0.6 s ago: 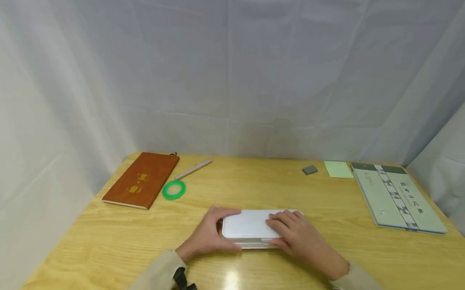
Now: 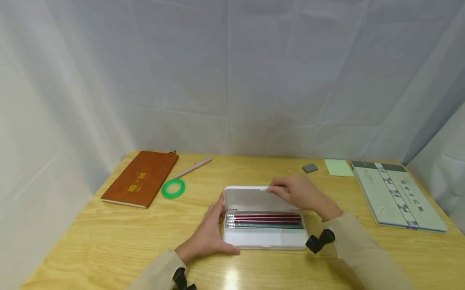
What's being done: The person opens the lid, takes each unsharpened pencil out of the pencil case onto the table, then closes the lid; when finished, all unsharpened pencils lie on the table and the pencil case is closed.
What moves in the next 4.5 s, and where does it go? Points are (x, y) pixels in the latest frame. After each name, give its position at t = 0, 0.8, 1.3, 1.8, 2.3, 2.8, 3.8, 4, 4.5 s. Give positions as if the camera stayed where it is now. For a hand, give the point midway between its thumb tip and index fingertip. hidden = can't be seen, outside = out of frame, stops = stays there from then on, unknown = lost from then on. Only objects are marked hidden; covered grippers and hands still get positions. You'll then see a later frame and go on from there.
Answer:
red pencil: (264, 216) (264, 216) (264, 216) (264, 216) (266, 219) (292, 213) (338, 218) stops
right hand: (261, 191) (259, 177) (263, 210) (263, 215) (265, 217) (289, 213) (329, 215) (309, 210) (267, 215)

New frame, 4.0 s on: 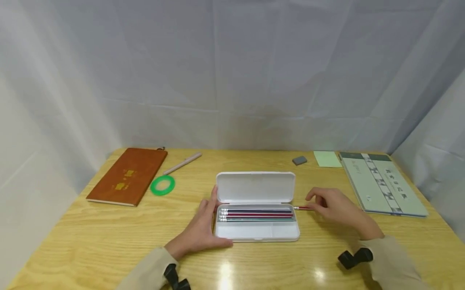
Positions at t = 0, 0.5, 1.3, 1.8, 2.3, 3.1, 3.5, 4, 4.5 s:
red pencil: (256, 214) (256, 214) (262, 209) (325, 209) (329, 213) stops
right hand: (299, 202) (258, 209) (267, 209) (319, 211) (325, 212) (317, 210) (289, 204) (255, 210) (254, 211)

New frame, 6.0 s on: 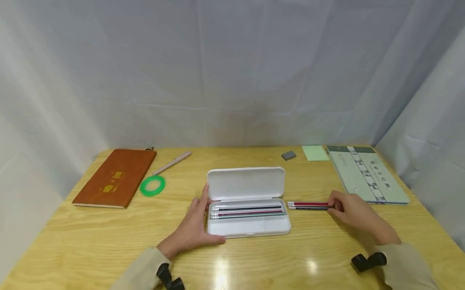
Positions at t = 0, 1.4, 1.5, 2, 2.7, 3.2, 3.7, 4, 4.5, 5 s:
dark blue pencil: (247, 208) (247, 208) (247, 208) (248, 207) (307, 201) (328, 215) (322, 212) stops
red pencil: (247, 213) (247, 213) (247, 213) (247, 213) (247, 213) (247, 213) (247, 213) (247, 213) (248, 211) (252, 204)
right hand: (319, 206) (279, 201) (269, 204) (249, 206) (310, 200) (327, 211) (312, 209) (285, 206) (254, 207) (256, 203)

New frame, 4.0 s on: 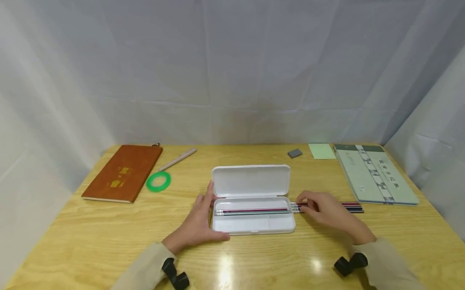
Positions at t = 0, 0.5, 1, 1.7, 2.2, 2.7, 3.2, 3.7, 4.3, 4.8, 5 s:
red pencil: (252, 210) (252, 209) (257, 202) (332, 210) (330, 216) stops
teal pencil: (253, 213) (253, 213) (253, 213) (253, 213) (253, 213) (253, 213) (252, 210) (252, 207) (288, 206) (337, 219) (333, 220)
right hand: (290, 205) (259, 205) (261, 201) (331, 208) (327, 214) (298, 211) (261, 208) (255, 204) (292, 204) (339, 216) (337, 221)

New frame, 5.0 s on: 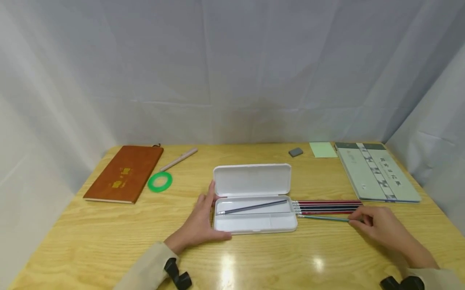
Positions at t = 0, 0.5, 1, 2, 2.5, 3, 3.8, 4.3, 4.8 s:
dark blue pencil: (253, 207) (253, 207) (252, 207) (301, 206) (344, 222) (332, 218) stops
right hand: (338, 219) (319, 214) (270, 206) (299, 206) (339, 220) (319, 213) (286, 171) (263, 206) (262, 211)

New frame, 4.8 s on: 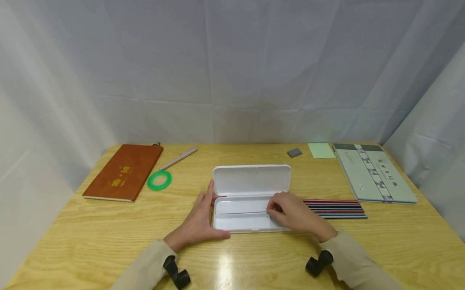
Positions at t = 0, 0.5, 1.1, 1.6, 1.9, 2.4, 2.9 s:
dark blue pencil: (253, 213) (277, 206) (341, 225) (333, 225) (332, 221) stops
right hand: (261, 210) (284, 204) (344, 223) (334, 223) (336, 222) (302, 195) (287, 177)

